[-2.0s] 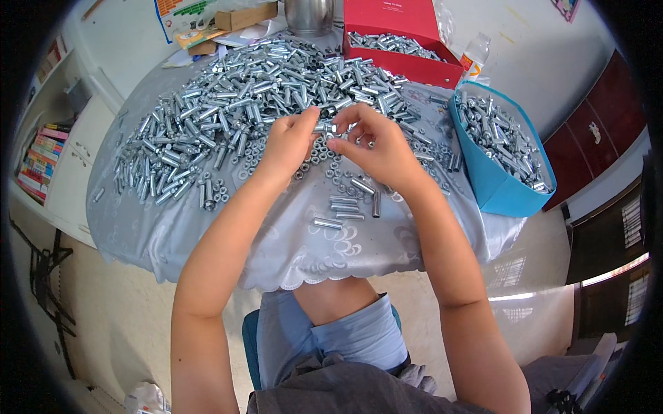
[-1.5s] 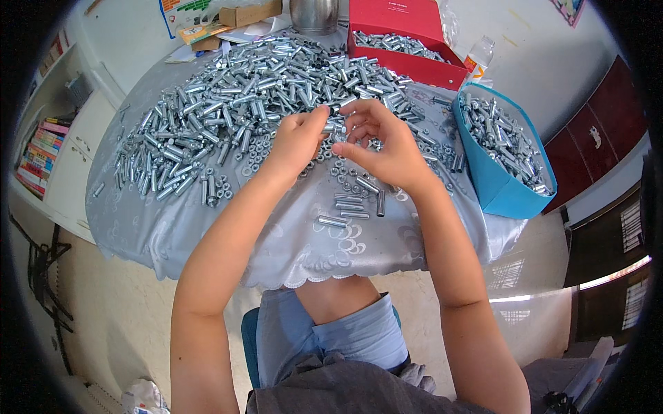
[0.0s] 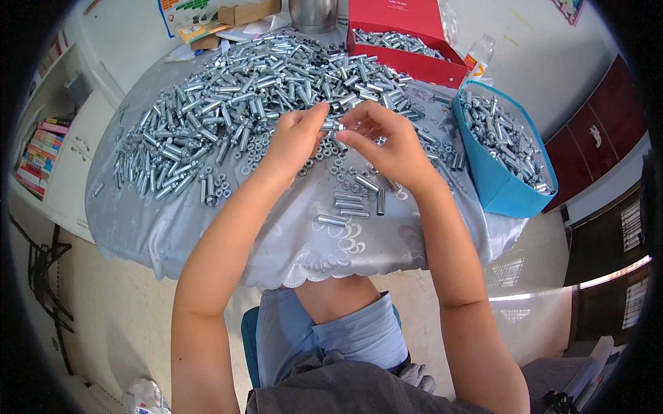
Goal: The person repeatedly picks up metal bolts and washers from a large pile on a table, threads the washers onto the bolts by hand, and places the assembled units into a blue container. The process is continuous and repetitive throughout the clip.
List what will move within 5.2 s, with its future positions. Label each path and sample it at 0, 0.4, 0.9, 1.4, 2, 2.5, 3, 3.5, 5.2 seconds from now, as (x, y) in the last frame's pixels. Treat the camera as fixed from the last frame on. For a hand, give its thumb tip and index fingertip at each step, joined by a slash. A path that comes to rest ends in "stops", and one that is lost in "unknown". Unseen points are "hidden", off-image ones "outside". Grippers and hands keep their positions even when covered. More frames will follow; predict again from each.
silver expansion bolt: (328, 125) (331, 125) (333, 127) (334, 125) (347, 114) (335, 222) (304, 89) hidden hidden
left hand: (325, 103)/(316, 135) (326, 102)/(321, 135) (332, 106)/(326, 140) (329, 105)/(324, 143) (344, 110)/(340, 134) (346, 231)/(343, 223) (309, 95)/(304, 86) (309, 134)/(312, 120) (307, 131)/(310, 119)
right hand: (343, 138)/(349, 123) (343, 138)/(347, 128) (341, 138)/(348, 134) (341, 130)/(346, 135) (368, 100)/(358, 123) (404, 86)/(395, 98) (403, 88)/(395, 99) (343, 150)/(341, 134) (347, 140)/(346, 119)

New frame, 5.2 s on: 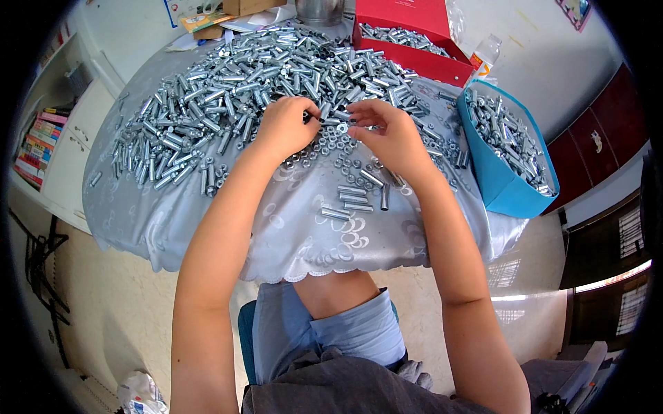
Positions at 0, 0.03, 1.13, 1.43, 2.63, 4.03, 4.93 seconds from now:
silver expansion bolt: (308, 117) (307, 117) (338, 86) (352, 97) (358, 109) (324, 99) (327, 103)
flat silver washer: hidden hidden hidden hidden hidden (359, 130) (357, 113)
left hand: (311, 122)/(314, 111) (311, 122)/(313, 111) (342, 97)/(347, 90) (352, 110)/(355, 103) (344, 102)/(349, 107) (325, 83)/(314, 111) (330, 86)/(319, 114)
right hand: (352, 132)/(351, 111) (352, 131)/(351, 111) (350, 123)/(362, 94) (353, 121)/(363, 92) (365, 110)/(377, 78) (365, 137)/(364, 123) (362, 119)/(363, 116)

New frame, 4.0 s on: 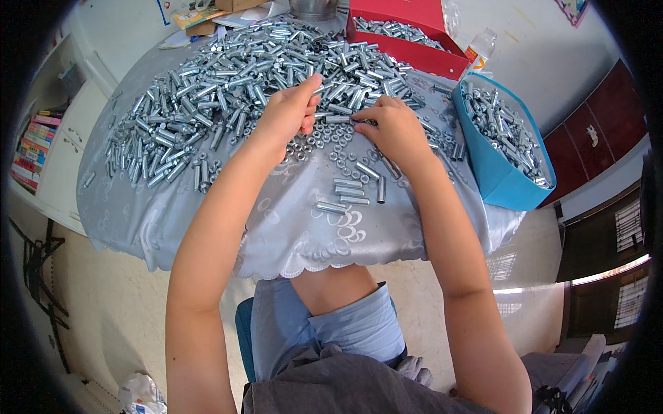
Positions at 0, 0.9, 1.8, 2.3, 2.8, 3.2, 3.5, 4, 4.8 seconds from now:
silver expansion bolt: (319, 91) (322, 96) (342, 110) (343, 111) (335, 103) (335, 105) (330, 102) (333, 108) (320, 101)
flat silver washer: (354, 123) (352, 106) (355, 112) (354, 110) (345, 103) (342, 103) (339, 100) (341, 107) hidden
left hand: (320, 75)/(309, 104) (326, 79)/(314, 107) (343, 100)/(329, 124) (347, 96)/(333, 122) (339, 84)/(318, 114) (342, 86)/(323, 114) (335, 85)/(315, 113) (342, 86)/(332, 116) (329, 90)/(324, 107)
right hand: (361, 130)/(360, 116) (357, 111)/(359, 109) (360, 112)/(356, 116) (368, 106)/(357, 106) (351, 106)/(350, 108) (344, 115)/(346, 114) (347, 110)/(350, 110) (350, 110)/(349, 104) (350, 131)/(352, 124)

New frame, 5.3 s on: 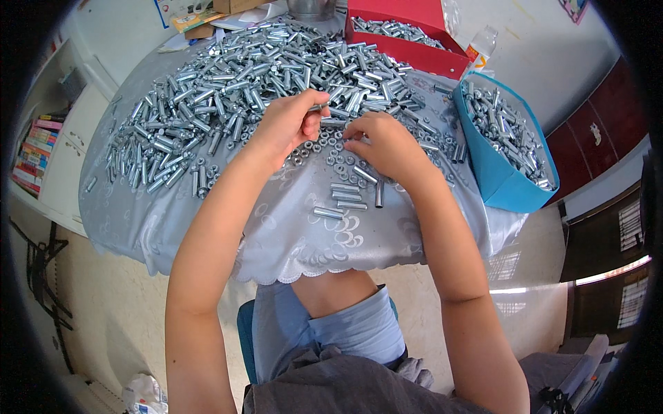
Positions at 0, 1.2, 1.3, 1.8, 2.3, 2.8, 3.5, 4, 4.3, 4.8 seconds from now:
silver expansion bolt: (318, 107) (321, 108) (326, 108) (322, 110) (327, 111) (333, 115) stops
small silver hex nut: (346, 141) (333, 104) (338, 103) (334, 106) (338, 108) (339, 112) stops
left hand: (324, 96)/(323, 113) (326, 94)/(319, 112) (329, 96)/(321, 114) (327, 95)/(318, 114) (324, 87)/(316, 124) (331, 92)/(317, 126) (328, 91)/(317, 130) (331, 92)/(320, 130) stops
right hand: (351, 147)/(351, 137) (341, 114)/(340, 102) (344, 111)/(343, 100) (341, 114)/(341, 103) (342, 115)/(342, 105) (342, 112)/(345, 118) (344, 116)/(351, 111) (342, 127)/(347, 111) stops

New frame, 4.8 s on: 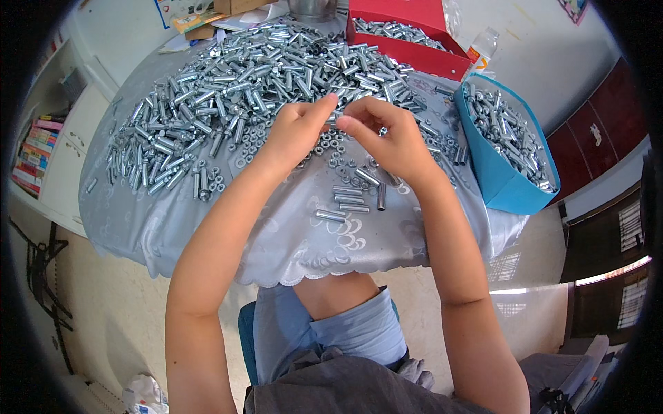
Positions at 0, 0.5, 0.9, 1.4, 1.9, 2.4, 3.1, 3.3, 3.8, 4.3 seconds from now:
silver expansion bolt: (333, 119) (333, 119) (336, 119) (344, 179) hidden hidden hidden hidden hidden hidden
silver expansion bolt: hidden hidden hidden hidden hidden hidden hidden hidden (314, 89) (332, 100)
silver metal sleeve: hidden hidden hidden hidden hidden hidden (342, 114) (353, 121) (372, 98) (374, 95)
left hand: (334, 93)/(325, 133) (334, 97)/(322, 134) (334, 102)/(319, 132) (364, 199)/(348, 191) (303, 87)/(275, 61) (267, 97)/(278, 77) (298, 124)/(294, 116) (296, 125)/(292, 121) (303, 95)/(304, 89) (320, 99)/(322, 94)
right hand: (343, 132)/(347, 113) (341, 127)/(345, 120) (342, 113)/(344, 141) (401, 74)/(390, 101) (394, 79)/(389, 96) (345, 143)/(342, 128) (344, 144)/(344, 133) (348, 130)/(344, 119) (366, 102)/(363, 93) (375, 95)/(374, 87)

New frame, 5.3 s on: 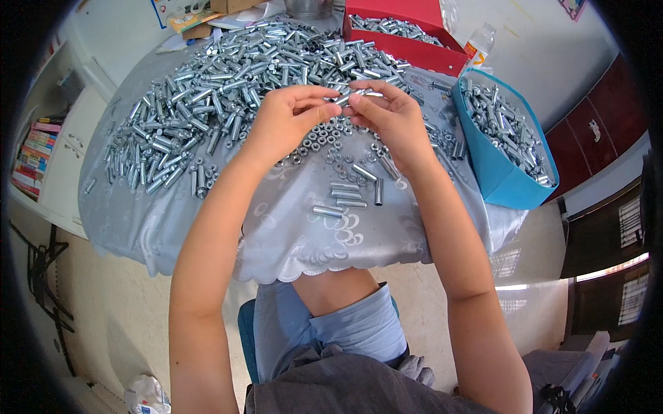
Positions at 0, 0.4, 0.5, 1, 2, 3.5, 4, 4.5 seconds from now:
silver expansion bolt: (340, 99) (343, 102) (348, 101) (346, 106) hidden (330, 110) stops
silver metal sleeve: (366, 94) (353, 98) (353, 98) hidden hidden hidden hidden hidden
flat silver washer: hidden hidden hidden hidden (362, 130) (347, 109) (343, 111) (340, 109)
left hand: (334, 109)/(333, 95) (334, 108)/(333, 101) (341, 111)/(341, 102) (353, 103)/(349, 131) (319, 78)/(312, 109) (332, 90)/(311, 134) stops
right hand: (358, 94)/(351, 85) (359, 92)/(353, 85) (358, 93)/(356, 89) (354, 98)/(349, 99) (365, 135)/(373, 129) (350, 107)/(346, 116) (347, 111)/(343, 120) (345, 111)/(342, 112)

